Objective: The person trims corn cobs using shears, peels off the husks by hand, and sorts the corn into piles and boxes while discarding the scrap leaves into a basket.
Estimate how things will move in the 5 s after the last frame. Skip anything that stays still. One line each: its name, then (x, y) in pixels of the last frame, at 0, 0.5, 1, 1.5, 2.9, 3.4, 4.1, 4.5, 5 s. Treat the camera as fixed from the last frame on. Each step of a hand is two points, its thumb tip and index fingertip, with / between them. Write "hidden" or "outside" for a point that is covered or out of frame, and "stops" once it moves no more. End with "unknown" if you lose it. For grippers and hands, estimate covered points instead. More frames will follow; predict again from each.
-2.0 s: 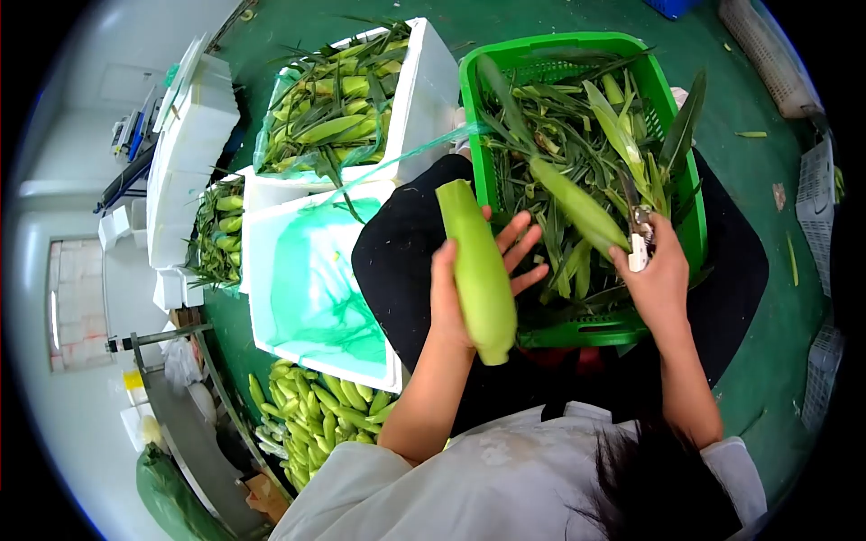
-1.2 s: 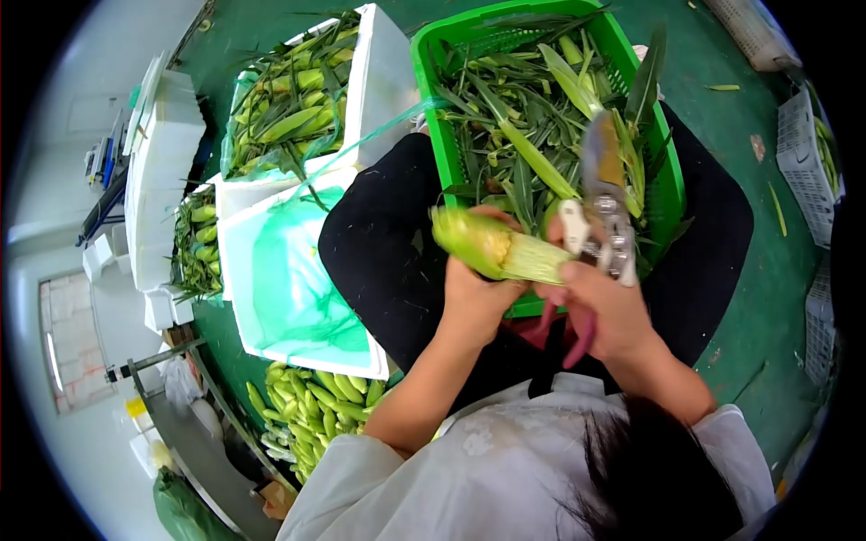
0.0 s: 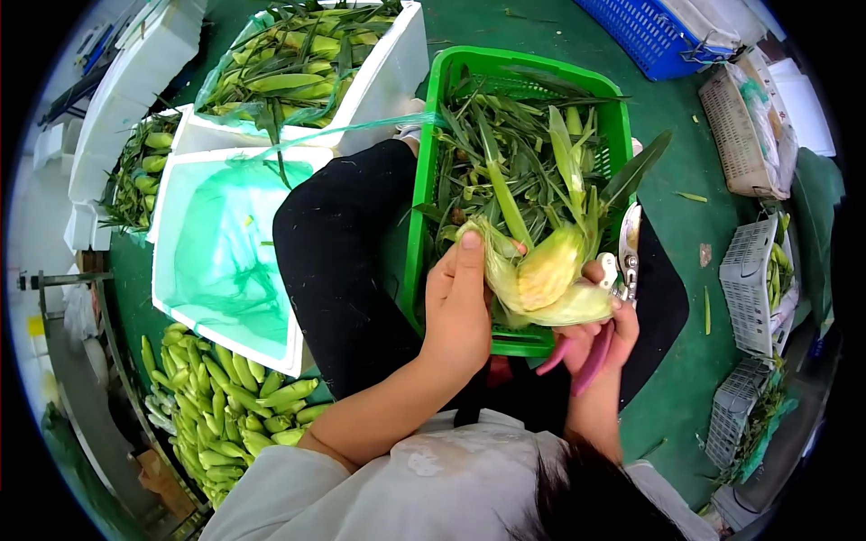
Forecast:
pruning shears with pink handles: (618, 277) (556, 306) (616, 299) (515, 301) hidden (258, 161) (295, 181) (396, 90) (548, 234)
corn cob in light green husk: (544, 270) (491, 307) (499, 308) (276, 265) hidden hidden hidden hidden hidden
green plastic liner bag: (227, 254) (227, 254) (227, 254) (227, 254) (262, 251) (283, 260) (245, 275) (336, 261) (320, 326)
empty white foam box: (233, 257) (233, 257) (233, 257) (233, 257) (233, 257) (243, 271) (250, 279) (258, 273) (258, 273)
left hand: (469, 235)/(505, 246) (462, 236)/(469, 274) (458, 233)/(480, 248) (277, 293)/(295, 248) (313, 225)/(317, 219) (225, 303)/(199, 294) (259, 310)/(260, 297) (298, 223)/(298, 223) (295, 281)/(303, 283)
right hand: (614, 292)/(596, 267) (509, 323)/(522, 292) (583, 319)/(572, 292) (497, 323)/(494, 283) (526, 297)/(534, 286) (267, 182)/(270, 149) (300, 199)/(305, 175) (371, 104)/(383, 85) (525, 235)/(533, 213)

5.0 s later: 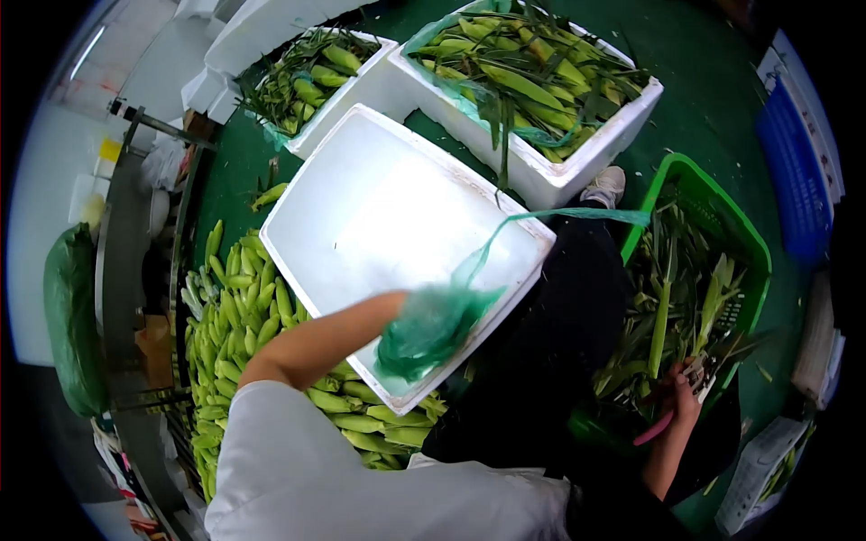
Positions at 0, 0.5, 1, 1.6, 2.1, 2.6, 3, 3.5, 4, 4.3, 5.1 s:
pruning shears with pink handles: (693, 381) hidden hidden (752, 377) hidden (812, 366) (806, 372) (773, 387) (737, 421) (652, 455) (706, 437)
corn cob in green husk: hidden hidden hidden hidden hidden hidden hidden hidden (473, 173) (490, 153) (716, 359)
green plastic liner bag: (433, 329) (771, 373) (788, 401) (710, 367) (709, 370) (696, 361) stops
empty white foam box: (403, 250) (403, 250) (398, 253) (332, 233) hidden hidden hidden hidden hidden hidden hidden
large white foam box of unhusked corn: (528, 92) (528, 92) (528, 92) (528, 92) (528, 92) (528, 92) (539, 86) (516, 119) (469, 164) (484, 150) (484, 150)
left hand: (457, 291)/(459, 294) (800, 391)/(804, 407) (489, 334)/(472, 295) (368, 454)/(349, 424) unknown
right hand: (681, 375)/(689, 357) (758, 440)/(781, 429) unknown

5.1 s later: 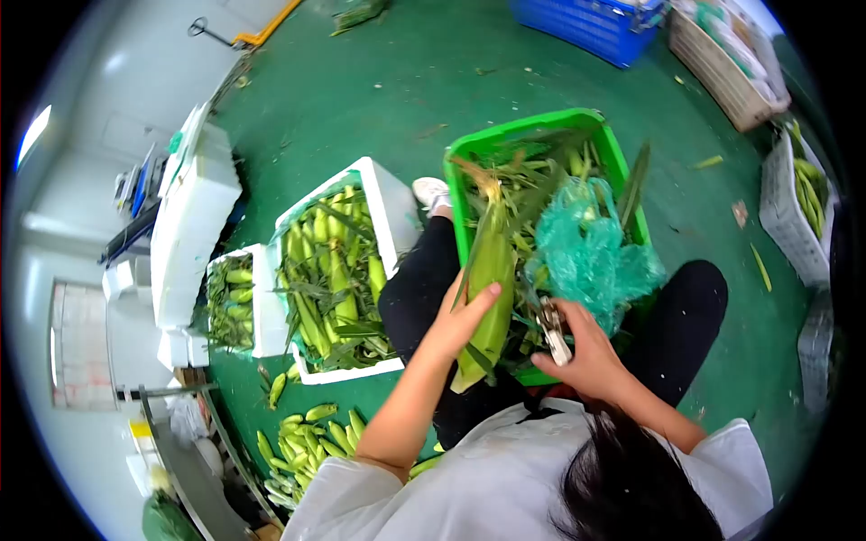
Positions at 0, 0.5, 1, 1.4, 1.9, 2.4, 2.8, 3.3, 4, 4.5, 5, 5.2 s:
pruning shears with pink handles: (552, 331) (590, 321) (585, 335) (573, 310) (562, 311) (633, 272) (552, 249) (704, 260) (572, 282) (590, 286) (581, 304) (573, 298)
corn cob in green husk: (487, 287) (522, 323) (514, 257) (503, 274) (497, 289) (515, 306) (520, 297) (458, 283) (526, 305) (520, 298) (528, 315) (546, 315)
left hand: (498, 287)/(478, 258) (540, 339)/(539, 302) (481, 239)/(481, 230) (455, 262)/(480, 256) (464, 260)/(479, 258) (479, 265)/(510, 265) (503, 281)/(504, 262) (422, 266)/(450, 254) (536, 326)/(527, 273) (524, 307)/(507, 276) (505, 304)/(508, 277) (536, 327)/(530, 277)
right hand: (539, 360)/(558, 303) (583, 349)/(581, 323) (565, 356)/(578, 323) (571, 334)/(565, 322) (555, 332)/(559, 296) (618, 276)/(623, 257) (529, 271)/(536, 249) (663, 268)/(674, 242) (548, 313)/(547, 287) (558, 312)/(556, 288) (554, 330)/(551, 307) (549, 319)/(556, 297)

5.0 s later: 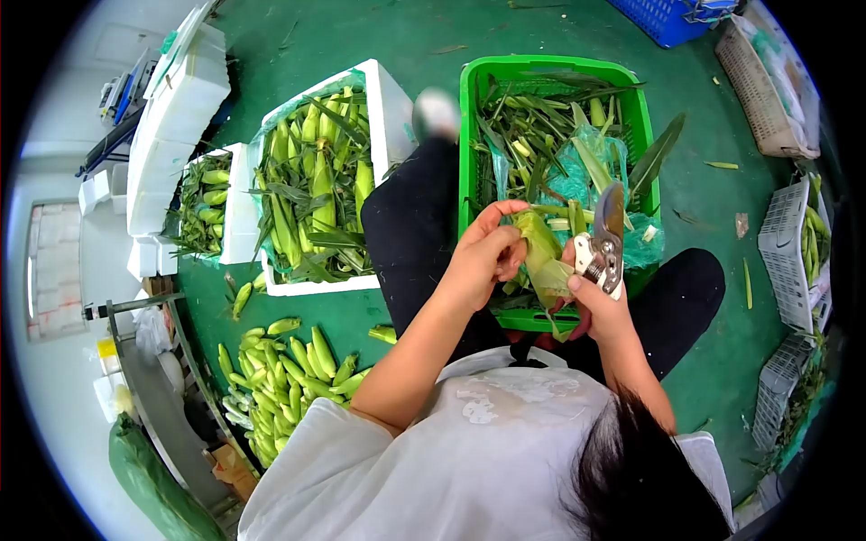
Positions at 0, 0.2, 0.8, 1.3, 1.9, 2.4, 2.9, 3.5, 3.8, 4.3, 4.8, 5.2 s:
pruning shears with pink handles: (601, 254) (594, 246) (627, 225) (517, 271) (528, 313) (526, 296) (595, 267) (620, 312) (612, 282) (589, 259) (639, 261) (620, 262)
corn cob in green husk: (540, 252) (561, 257) (545, 239) (315, 284) hidden hidden hidden hidden hidden hidden hidden hidden
corn cob in green husk: (322, 197) (322, 197) (322, 197) (322, 197) (322, 197) (342, 179) (535, 233) (551, 175) (547, 205) (512, 229) (540, 257) (550, 263)
green husk piece with dark leaf: hidden hidden hidden hidden hidden hidden hidden hidden hidden (603, 209) (628, 227) (628, 227)
left hand: (517, 234)/(524, 205) (547, 267)/(551, 210) (476, 231)/(494, 210) (327, 317)/(345, 304) (270, 292)/(264, 286) (354, 236)/(322, 208) (502, 273)/(514, 221) (580, 198)/(561, 153) (512, 180)/(537, 173) (471, 195)/(511, 195) (555, 263)/(551, 218) (555, 289)/(558, 235)
right hand: (567, 276)/(567, 249) (565, 262)/(574, 240) (602, 241)/(596, 215) (494, 292)/(494, 260) (524, 327)/(516, 308) (505, 324)/(509, 280) (573, 291)/(581, 249) (601, 325)/(599, 295) (598, 294)/(588, 269) (599, 252)/(581, 256) (600, 286)/(601, 263) (583, 286)/(581, 257)

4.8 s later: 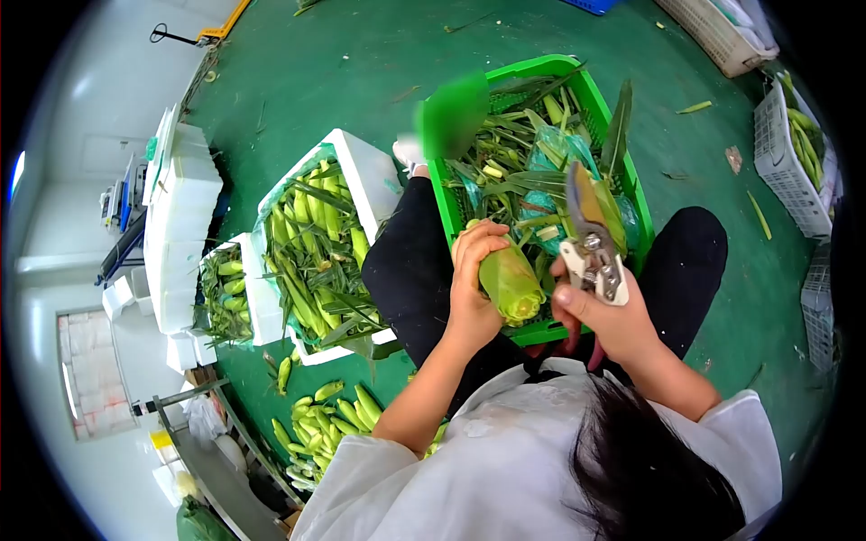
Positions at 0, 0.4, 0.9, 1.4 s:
pruning shears with pink handles: (594, 257) (572, 266) (581, 329) (543, 323)
corn cob in green husk: (509, 280) (516, 284) (526, 287) (484, 260)
left hand: (526, 281)/(503, 244) (535, 303)/(520, 254) (494, 266)/(543, 260) (469, 238)/(498, 236)
right hand: (557, 295)/(558, 271) (540, 300)/(533, 273) (545, 343)/(544, 313) (520, 336)/(524, 293)

